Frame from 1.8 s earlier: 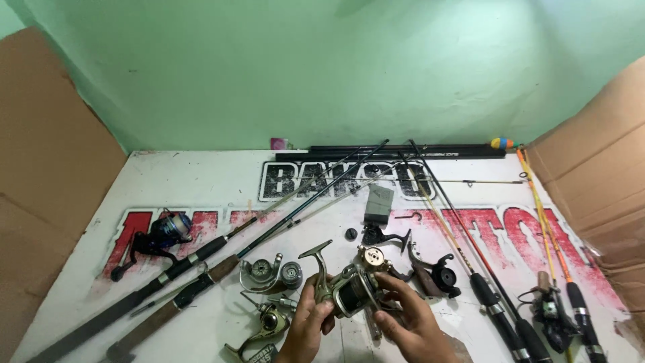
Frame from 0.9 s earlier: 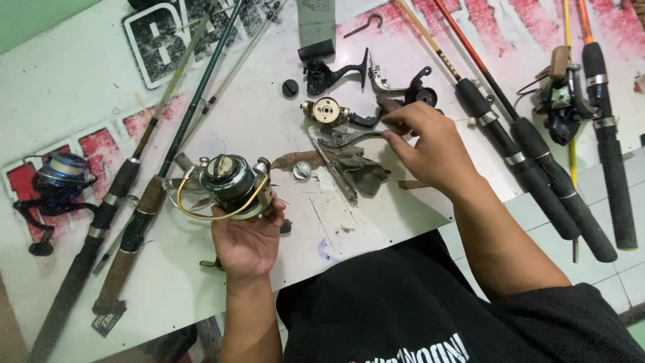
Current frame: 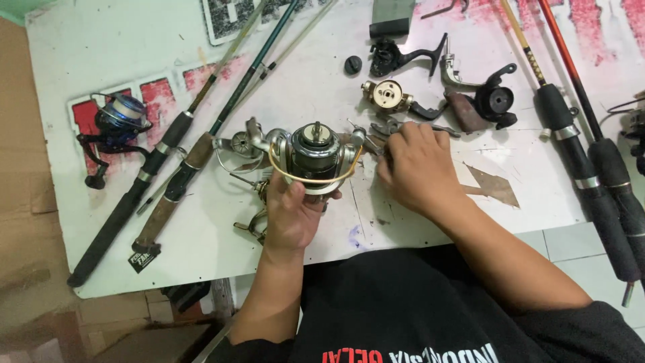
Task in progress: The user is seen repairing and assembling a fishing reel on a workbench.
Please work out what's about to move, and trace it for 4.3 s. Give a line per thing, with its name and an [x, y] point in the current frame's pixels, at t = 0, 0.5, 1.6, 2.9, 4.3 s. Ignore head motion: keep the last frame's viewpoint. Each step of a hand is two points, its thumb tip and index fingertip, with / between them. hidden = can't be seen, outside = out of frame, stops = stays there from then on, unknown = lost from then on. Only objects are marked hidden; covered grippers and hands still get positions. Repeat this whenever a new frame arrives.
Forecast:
silver spinning reel with gold bail: [313, 158] [307, 161] [290, 150] [291, 155] [336, 160]
metal screwdriver: [373, 147] [450, 109] [381, 166] [382, 170] [391, 136]
left hand: [296, 180]/[301, 145] [281, 174]/[316, 150] [273, 163]/[304, 139] [278, 167]/[279, 137] [314, 159]/[322, 132]
right hand: [381, 161]/[396, 153] [460, 122]/[454, 113] [400, 179]/[393, 170] [397, 181]/[389, 170] [381, 164]/[382, 154]

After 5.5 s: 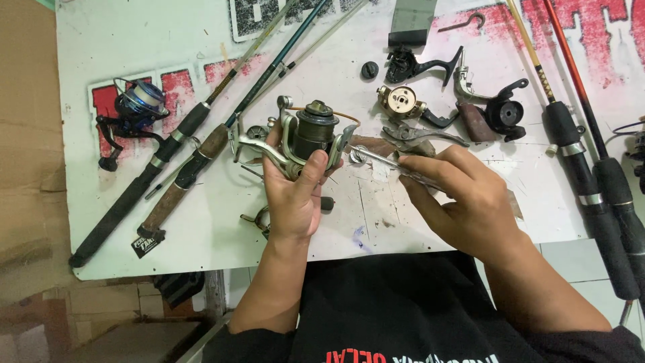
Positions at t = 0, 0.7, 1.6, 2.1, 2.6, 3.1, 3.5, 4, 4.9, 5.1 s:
silver spinning reel with gold bail: [307, 139] [306, 140] [287, 140] [309, 142] [342, 140] [353, 154] [354, 162] [353, 161] [355, 154] [369, 161]
metal screwdriver: [398, 167] [393, 166] [455, 103] [451, 107] stops
olive-grey cloth rag: [418, 149] [418, 149] [418, 149] [428, 148] [401, 147] [389, 167] [388, 170] [389, 166] [396, 152] [387, 153]
left hand: [322, 152]/[285, 117] [323, 150]/[275, 118] [285, 175]/[266, 126] [280, 159]/[301, 124] [306, 154]/[337, 125] [359, 186]/[336, 142] [367, 189]/[337, 137] [375, 191]/[349, 145] [363, 185]/[342, 131] [365, 193]/[353, 139]
right hand: [410, 169]/[402, 158] [402, 177]/[397, 158] [449, 143]/[450, 132] [429, 149]/[427, 127] [384, 160]/[396, 139] [382, 176]/[380, 160] [389, 175]/[387, 164] [393, 175]/[393, 157] [400, 165]/[398, 143] [399, 165]/[392, 139]

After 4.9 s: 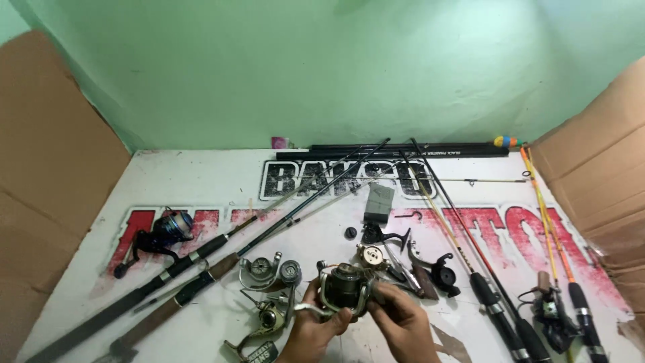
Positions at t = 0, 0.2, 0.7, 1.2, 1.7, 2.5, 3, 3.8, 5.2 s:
olive-grey cloth rag: [371, 292] [366, 291] [352, 287] [337, 283] [350, 287] [350, 279] [353, 280] [350, 293] [350, 282]
left hand: [349, 311]/[333, 274] [350, 319]/[341, 280] [352, 312]/[340, 280] [342, 289]/[343, 265] [335, 286]/[344, 269] [331, 278]/[345, 268] [332, 282]/[341, 274] [330, 279]/[339, 277] [333, 290]/[337, 272]
right hand: [371, 309]/[369, 292] [369, 312]/[365, 290] [371, 310]/[366, 289] [358, 296]/[352, 280] [355, 298]/[349, 288] [358, 296]/[352, 285] [363, 299]/[355, 284] [350, 307]/[348, 296] [347, 300]/[344, 288]

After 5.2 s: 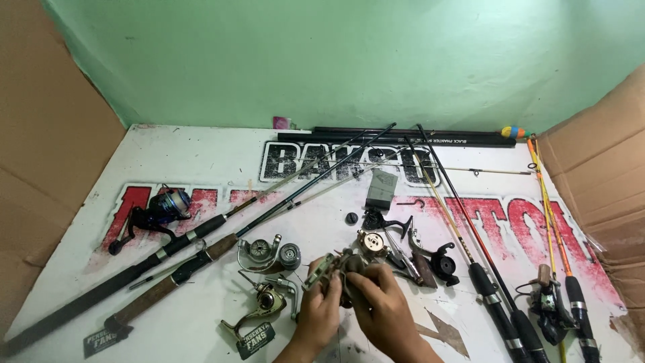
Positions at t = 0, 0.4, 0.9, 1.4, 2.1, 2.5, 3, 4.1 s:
silver spinning reel with gold bail: [343, 274] [336, 268] [334, 271] [331, 262] [339, 264] [338, 264] [341, 266] [351, 268]
olive-grey cloth rag: [355, 270] [348, 273] [350, 276] [377, 278] [372, 267] [368, 277] [373, 278] [368, 281]
left hand: [337, 278]/[341, 261] [330, 267]/[343, 266] [325, 264]/[331, 254] [332, 268]/[318, 246] [335, 267]/[335, 252] [334, 264]/[336, 252] [318, 259]/[338, 260] [346, 275]/[342, 244]
right hand: [351, 288]/[348, 277] [347, 297]/[344, 285] [346, 294]/[349, 288] [370, 285]/[374, 268] [367, 280]/[372, 264] [362, 289]/[367, 279] [365, 292]/[368, 276] [366, 294]/[368, 277]

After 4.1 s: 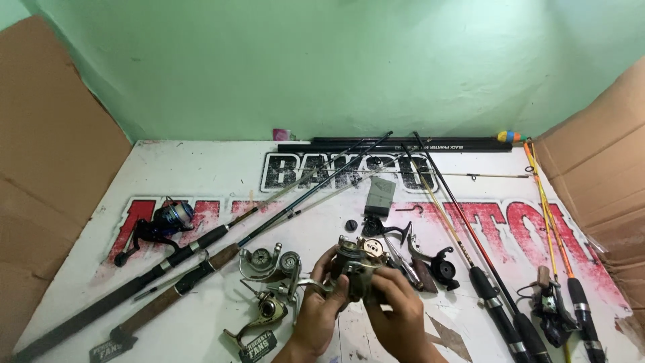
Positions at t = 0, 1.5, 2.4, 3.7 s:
silver spinning reel with gold bail: [350, 270] [341, 269] [314, 271] [333, 285]
olive-grey cloth rag: [367, 282] [357, 286] [352, 289] [403, 264]
left hand: [344, 277]/[340, 247] [318, 269]/[335, 250] [292, 270]/[316, 250] [349, 308]/[326, 270]
right hand: [366, 296]/[366, 278] [359, 289]/[358, 283] [350, 304]/[345, 293] [403, 268]/[405, 259]

